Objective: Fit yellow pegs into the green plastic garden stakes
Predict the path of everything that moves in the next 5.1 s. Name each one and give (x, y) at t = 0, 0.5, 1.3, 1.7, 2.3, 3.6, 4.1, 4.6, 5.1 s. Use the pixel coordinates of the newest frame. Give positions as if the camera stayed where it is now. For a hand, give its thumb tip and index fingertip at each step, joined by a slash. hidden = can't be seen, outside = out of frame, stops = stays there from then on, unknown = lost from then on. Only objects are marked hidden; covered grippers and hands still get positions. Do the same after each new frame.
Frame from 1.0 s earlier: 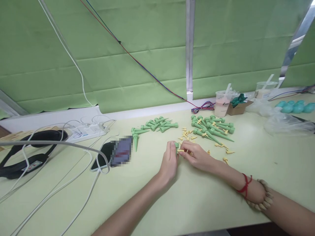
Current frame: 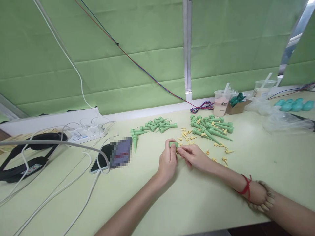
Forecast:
green plastic garden stake: (174, 146) (177, 146) (175, 147) (174, 147) (169, 153) (168, 158) (170, 161) (169, 160) (173, 158)
yellow T-shaped peg: (178, 150) (178, 150) (177, 152) (176, 151) (173, 149) (173, 153) (174, 154) (174, 155) (177, 158)
small yellow pin peg: hidden hidden hidden hidden hidden (183, 144) (181, 152) (181, 152) (181, 156)
left hand: (174, 144)/(178, 144) (174, 141)/(179, 142) (173, 144)/(177, 145) (170, 143)/(174, 144) (164, 141)/(170, 150) (165, 143)/(169, 154) (166, 146)/(171, 150) (165, 146)/(171, 150) (169, 147)/(174, 151)
right hand: (177, 149)/(184, 160) (177, 149)/(182, 160) (177, 149)/(181, 162) (178, 144)/(182, 160) (194, 137)/(203, 146) (183, 144)/(180, 143) (180, 155)/(180, 151) (181, 154)/(181, 151) (179, 159)/(179, 157)

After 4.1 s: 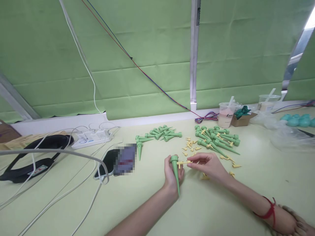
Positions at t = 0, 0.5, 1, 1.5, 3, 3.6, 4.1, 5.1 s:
small yellow pin peg: (188, 162) (188, 162) (188, 167) (187, 165) (187, 165) (188, 166) (188, 168) (188, 166)
right hand: (187, 165)/(186, 161) (188, 164)/(187, 161) (186, 169)/(185, 167) (186, 167)/(185, 165) (186, 168)/(185, 166) (188, 165)/(189, 170) (187, 165)/(190, 175) (188, 167)/(186, 169)

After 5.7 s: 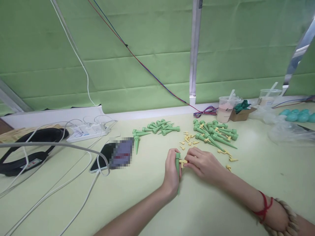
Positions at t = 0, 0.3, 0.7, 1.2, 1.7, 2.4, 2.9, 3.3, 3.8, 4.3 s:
green plastic garden stake: (178, 163) (179, 159) (176, 162) (179, 161) (179, 161) (177, 163) (182, 163) (183, 161) (183, 155) (183, 155)
yellow T-shaped peg: (182, 162) (183, 164) (180, 160) (184, 166) (185, 167) (183, 160) (187, 159) (188, 155) stops
small yellow pin peg: (186, 162) (185, 164) (184, 160) (188, 166) (187, 167) (186, 160) (191, 159) (191, 154) stops
left hand: (174, 151)/(180, 155) (177, 154)/(181, 157) (172, 150)/(179, 154) (177, 155)/(182, 157) (179, 159)/(183, 158) (182, 162)/(179, 153) (190, 165)/(185, 153) (193, 158)/(186, 151) (193, 156)/(189, 157) (191, 157)/(188, 160)
right hand: (185, 163)/(188, 166) (185, 161)/(194, 171) (184, 163)/(186, 167) (187, 167)/(191, 174) (185, 167)/(196, 178) (187, 162)/(188, 166) (191, 161)/(194, 165) (193, 155)/(195, 161) (193, 154)/(194, 159) (193, 154)/(197, 162)

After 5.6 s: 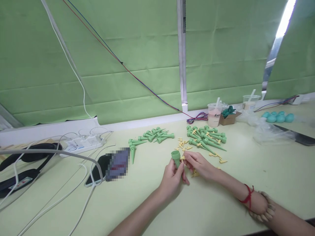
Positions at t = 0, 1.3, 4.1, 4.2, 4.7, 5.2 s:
green plastic garden stake: (177, 160) (209, 137) (211, 138) (209, 139) (204, 145) hidden
yellow T-shaped peg: (182, 158) (212, 138) (214, 135) (211, 135) (207, 145) hidden
green plastic garden stake: (132, 153) (132, 153) (132, 153) (132, 153) (137, 151) (141, 149)
right hand: (184, 155)/(188, 165) (207, 137)/(210, 137) (207, 136)/(211, 136) (206, 137)/(210, 137) (207, 149)/(207, 146) (211, 141)/(207, 136)

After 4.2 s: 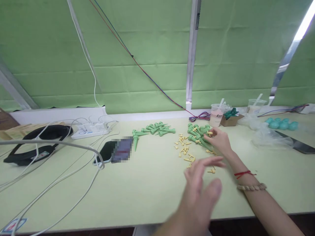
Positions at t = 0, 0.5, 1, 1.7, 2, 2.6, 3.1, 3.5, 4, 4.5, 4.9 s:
green plastic garden stake: (207, 136) (202, 142) hidden hidden hidden hidden hidden hidden hidden hidden hidden
yellow T-shaped peg: (210, 133) (204, 142) hidden hidden hidden hidden hidden hidden hidden hidden hidden
green plastic garden stake: (135, 142) (140, 140) (143, 139) (168, 151) (169, 151) (171, 153) (171, 153) (172, 157) (173, 154) (172, 152) (170, 150)
yellow T-shaped peg: hidden hidden hidden hidden hidden (188, 153) (188, 146) (184, 148) (182, 147) (180, 149) (179, 150)
left hand: (220, 179)/(223, 164) (143, 139)/(139, 137) (148, 144)/(147, 145) (171, 150)/(169, 146) (171, 149)/(174, 148) (173, 152)/(173, 147) (175, 154)/(172, 143) (175, 154)/(176, 146) (176, 154)/(176, 145) (176, 154)/(173, 141) (177, 156)/(175, 141)
right hand: (205, 134)/(209, 135) (205, 145)/(204, 143) (209, 139)/(205, 133) (193, 142)/(192, 140) (181, 159)/(180, 144) (189, 154)/(188, 156) (190, 147)/(187, 145) (184, 144)/(183, 143) (181, 145)/(185, 150) (180, 147)/(186, 148) (178, 150)/(186, 151)

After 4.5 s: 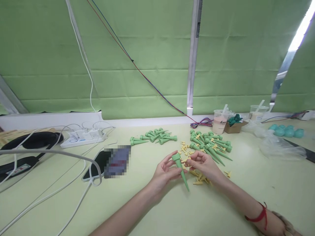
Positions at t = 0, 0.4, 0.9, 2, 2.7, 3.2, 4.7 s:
yellow T-shaped peg: (187, 161) (186, 162) (184, 164) (185, 167) (185, 167) (185, 169) (188, 164)
left hand: (183, 168)/(178, 151) (184, 170)/(180, 152) (184, 169)/(176, 151) (184, 172)/(176, 151) (185, 174)/(177, 153) (185, 175)/(178, 153) (188, 172)/(184, 158)
right hand: (187, 159)/(193, 160) (185, 163)/(193, 163) (185, 164)/(194, 166) (185, 162)/(192, 175) (188, 168)/(186, 173) (184, 168)/(192, 178) (188, 164)/(191, 174)

